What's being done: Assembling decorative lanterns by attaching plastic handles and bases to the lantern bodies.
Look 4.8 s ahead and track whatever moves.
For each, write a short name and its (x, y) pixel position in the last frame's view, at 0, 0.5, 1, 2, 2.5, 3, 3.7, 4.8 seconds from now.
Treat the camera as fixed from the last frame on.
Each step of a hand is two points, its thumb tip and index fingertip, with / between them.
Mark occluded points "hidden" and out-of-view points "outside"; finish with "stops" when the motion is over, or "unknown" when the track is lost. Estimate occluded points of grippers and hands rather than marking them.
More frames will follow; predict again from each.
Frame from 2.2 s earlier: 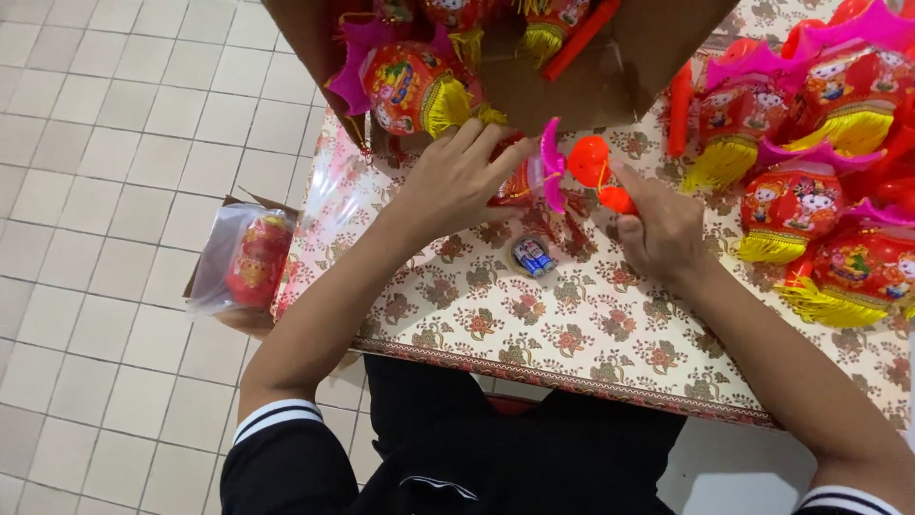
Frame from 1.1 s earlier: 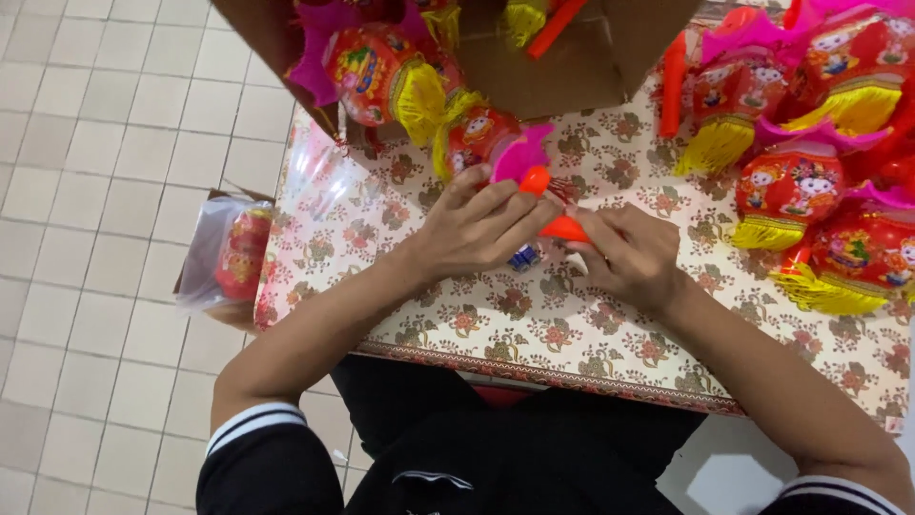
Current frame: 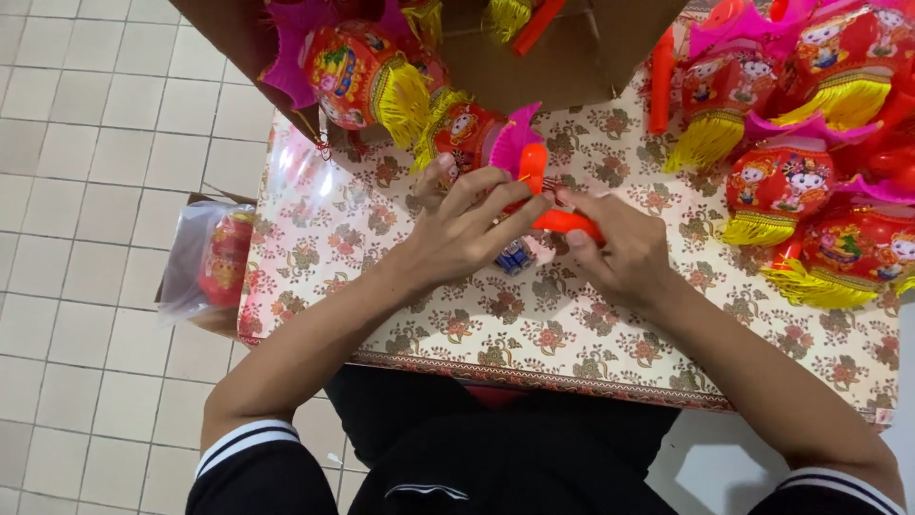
orange plastic handle tube: (566, 223) (568, 225) (561, 222) (561, 220) (564, 221) (580, 222) (556, 250) (521, 210)
pair of blue batteries: (512, 256) (512, 256) (512, 256) (512, 256) (512, 256) (512, 256) hidden (531, 249)
left hand: (544, 227)/(541, 196) (543, 229)/(540, 196) (547, 231)/(536, 194) (551, 231)/(536, 196) (551, 231)/(536, 198) (532, 203)/(543, 185) (553, 258)/(561, 224) (504, 204)/(519, 204)
right hand: (572, 231)/(563, 199) (561, 236)/(572, 212) (564, 232)/(567, 208) (560, 227)/(565, 206) (568, 235)/(565, 200) (565, 233)/(583, 218) (544, 260)/(556, 238) (543, 259)/(528, 247)

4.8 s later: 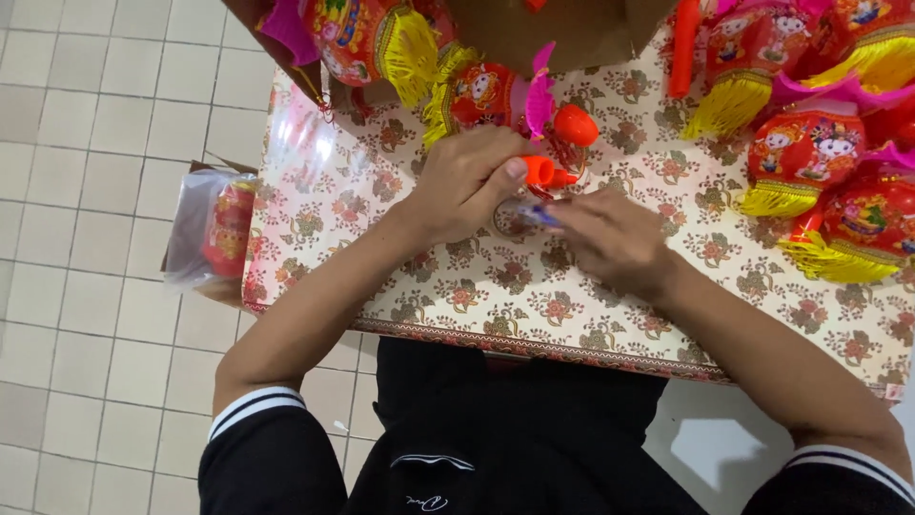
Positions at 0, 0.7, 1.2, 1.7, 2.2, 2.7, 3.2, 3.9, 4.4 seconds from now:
orange plastic handle tube: (532, 172) (557, 198) (556, 198) (573, 232) (641, 173) (627, 191) (596, 194) (583, 189) (573, 193)
pair of blue batteries: (540, 215) (579, 212) (596, 217) (589, 241) (676, 147) (644, 174) (570, 174) hidden hidden
left hand: (515, 164)/(529, 166) (555, 209)/(566, 185) (553, 209)/(566, 184) (570, 242)/(577, 218) (563, 184)/(569, 175) (538, 176)/(571, 156) (535, 145)/(543, 130) (554, 181)/(556, 157) (556, 184)/(567, 167)
right hand: (552, 225)/(538, 213) (572, 221)/(575, 190) (587, 249)/(618, 234) (567, 241)/(562, 209) (649, 178)/(646, 154) (627, 195)/(618, 168) (575, 197)/(584, 169) (571, 190)/(574, 167) (582, 185)/(558, 184)

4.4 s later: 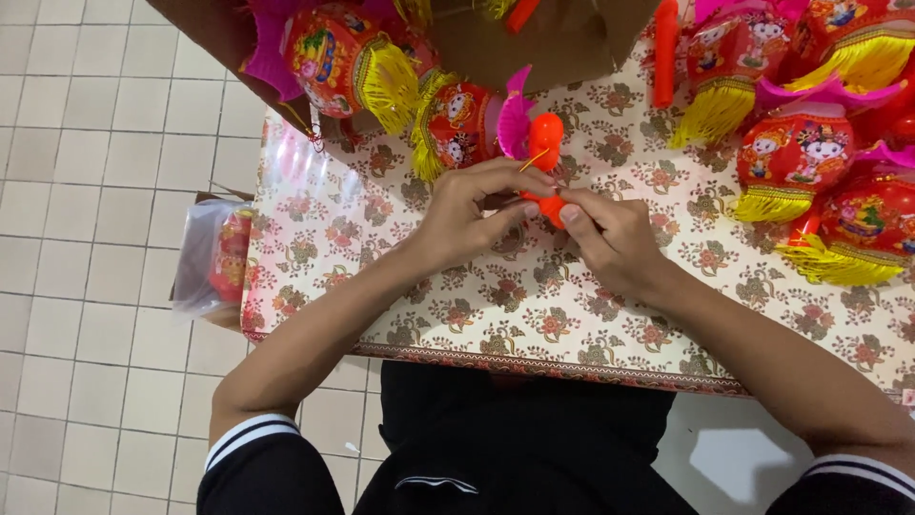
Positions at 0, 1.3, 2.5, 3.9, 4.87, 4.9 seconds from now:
red lantern with pink roof and yellow fringe: (470, 123) (459, 117) (460, 115) (465, 125) (486, 140) (487, 142)
orange plastic handle tube: (559, 212) (575, 206) (566, 207) (550, 207) (563, 235) (566, 238)
left hand: (541, 205)/(551, 188) (523, 182)/(524, 162) (528, 180)/(530, 160) (537, 202)/(541, 164) (556, 240)/(570, 205) (556, 243)/(572, 209)
right hand: (568, 203)/(546, 203) (548, 217)/(575, 181) (548, 225)/(556, 187) (561, 216)/(544, 224) (568, 208)/(554, 262) (569, 207)/(558, 270)

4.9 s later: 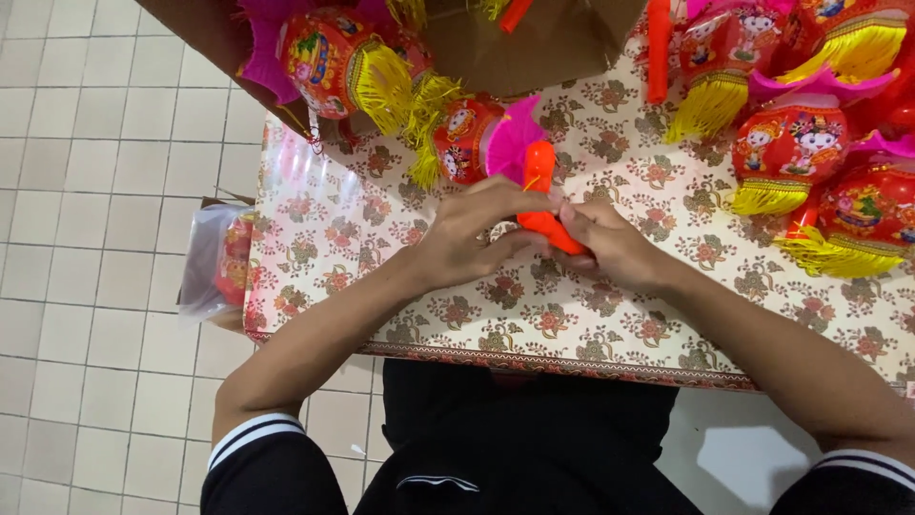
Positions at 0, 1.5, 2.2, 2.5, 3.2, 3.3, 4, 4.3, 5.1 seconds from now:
red lantern with pink roof and yellow fringe: (478, 139) (528, 152) (543, 160) (546, 159) (544, 163) (543, 167) (533, 146) (515, 134) (513, 138)
orange plastic handle tube: (559, 233) (642, 157) (640, 158) (641, 152) (637, 150) (636, 150) (634, 162) (630, 146) (623, 166)
left hand: (549, 238)/(563, 203) (507, 183)/(496, 108) (536, 199)/(533, 148) (537, 198)/(525, 127) (542, 220)/(530, 143) (544, 222)/(530, 143) (530, 197)/(473, 94) (478, 152)/(458, 89) (476, 151)/(468, 100)
right hand: (562, 202)/(553, 266) (646, 150)/(632, 130) (574, 184)/(630, 110) (589, 163)/(618, 139) (591, 168)/(613, 144) (587, 166)/(612, 143) (622, 147)/(619, 132) (625, 150)/(613, 134) (620, 176)/(596, 154)

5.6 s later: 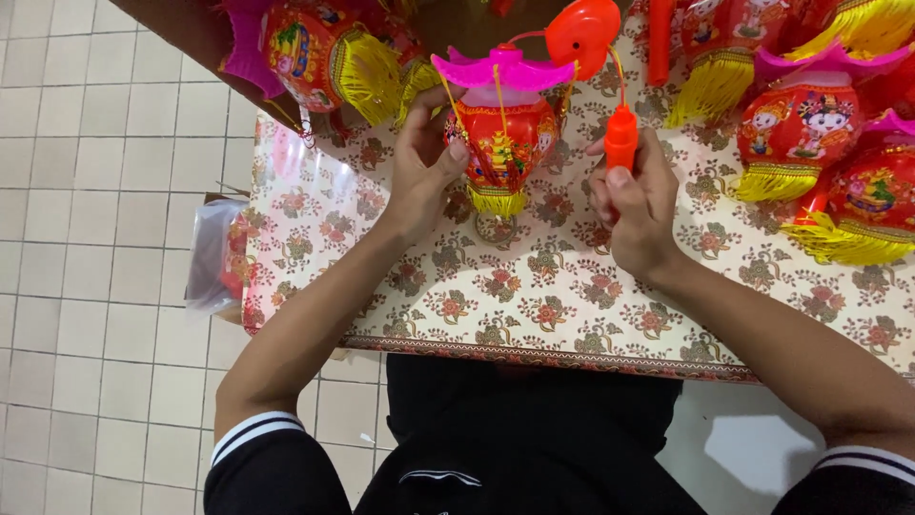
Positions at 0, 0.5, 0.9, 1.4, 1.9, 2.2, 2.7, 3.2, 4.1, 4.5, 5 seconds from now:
red lantern with pink roof and yellow fringe: (502, 132) (499, 125) (495, 122) (478, 113) (462, 100) (466, 105) (462, 102) (458, 103) (457, 110) stops
orange plastic handle tube: (619, 157) (611, 136) (626, 129) (618, 129) (562, 198) (556, 207) (548, 197) stops
left hand: (461, 148)/(458, 91) (491, 162)/(448, 78) (507, 174)/(468, 96) (487, 153)/(487, 112) (523, 192)/(519, 119) (556, 215)/(533, 176) (511, 178)/(517, 179) (517, 184)/(524, 179) (530, 217)/(531, 182) (537, 218)/(528, 176) (523, 205)/(528, 188)
right hand: (612, 167)/(595, 155) (599, 155)/(606, 99) (618, 133)/(606, 119) (612, 137)/(620, 96) (547, 207)/(552, 173) (558, 208)/(544, 193) (526, 203)/(545, 180) (523, 207)/(544, 190) (546, 187)/(549, 188) (538, 198)/(550, 193) (543, 203)/(545, 171)

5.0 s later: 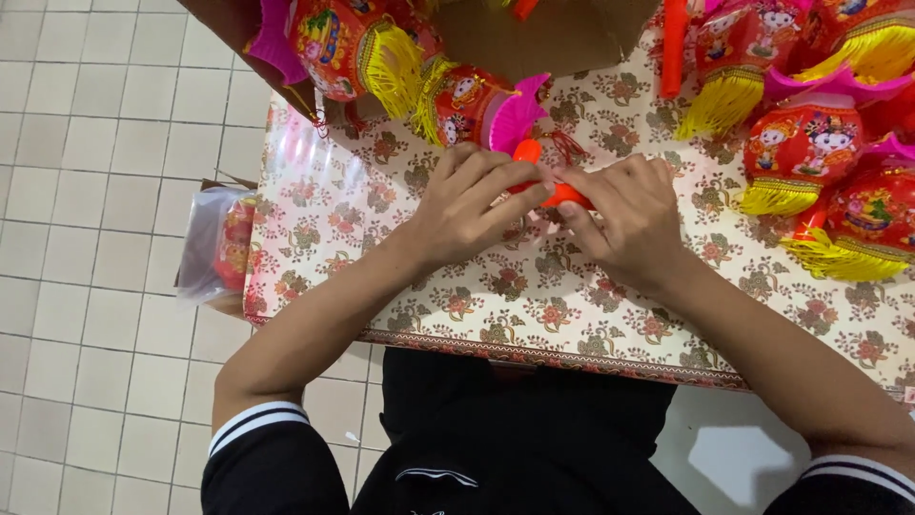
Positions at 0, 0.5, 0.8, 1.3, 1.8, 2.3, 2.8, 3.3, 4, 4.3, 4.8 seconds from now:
orange plastic handle tube: (570, 196) (570, 198) (565, 194) (564, 193) (560, 191) (571, 198) (573, 196) (559, 217) (577, 208) (559, 213) (578, 214)
left hand: (544, 203)/(550, 187) (552, 206)/(546, 180) (545, 200)/(538, 182) (551, 203)/(539, 185) (548, 204)/(539, 186) (553, 205)/(541, 185) (545, 202)/(530, 188) (508, 170)/(521, 124) (512, 160)/(517, 147) (496, 158)/(519, 136) (499, 156)/(518, 132)
right hand: (560, 204)/(563, 173) (554, 212)/(567, 167) (560, 197)/(564, 179) (556, 203)/(563, 177) (555, 204)/(559, 178) (556, 200)/(568, 181) (559, 207)/(566, 184) (540, 224)/(540, 224) (536, 213)/(538, 222) (523, 207)/(535, 198) (521, 229)/(519, 225)

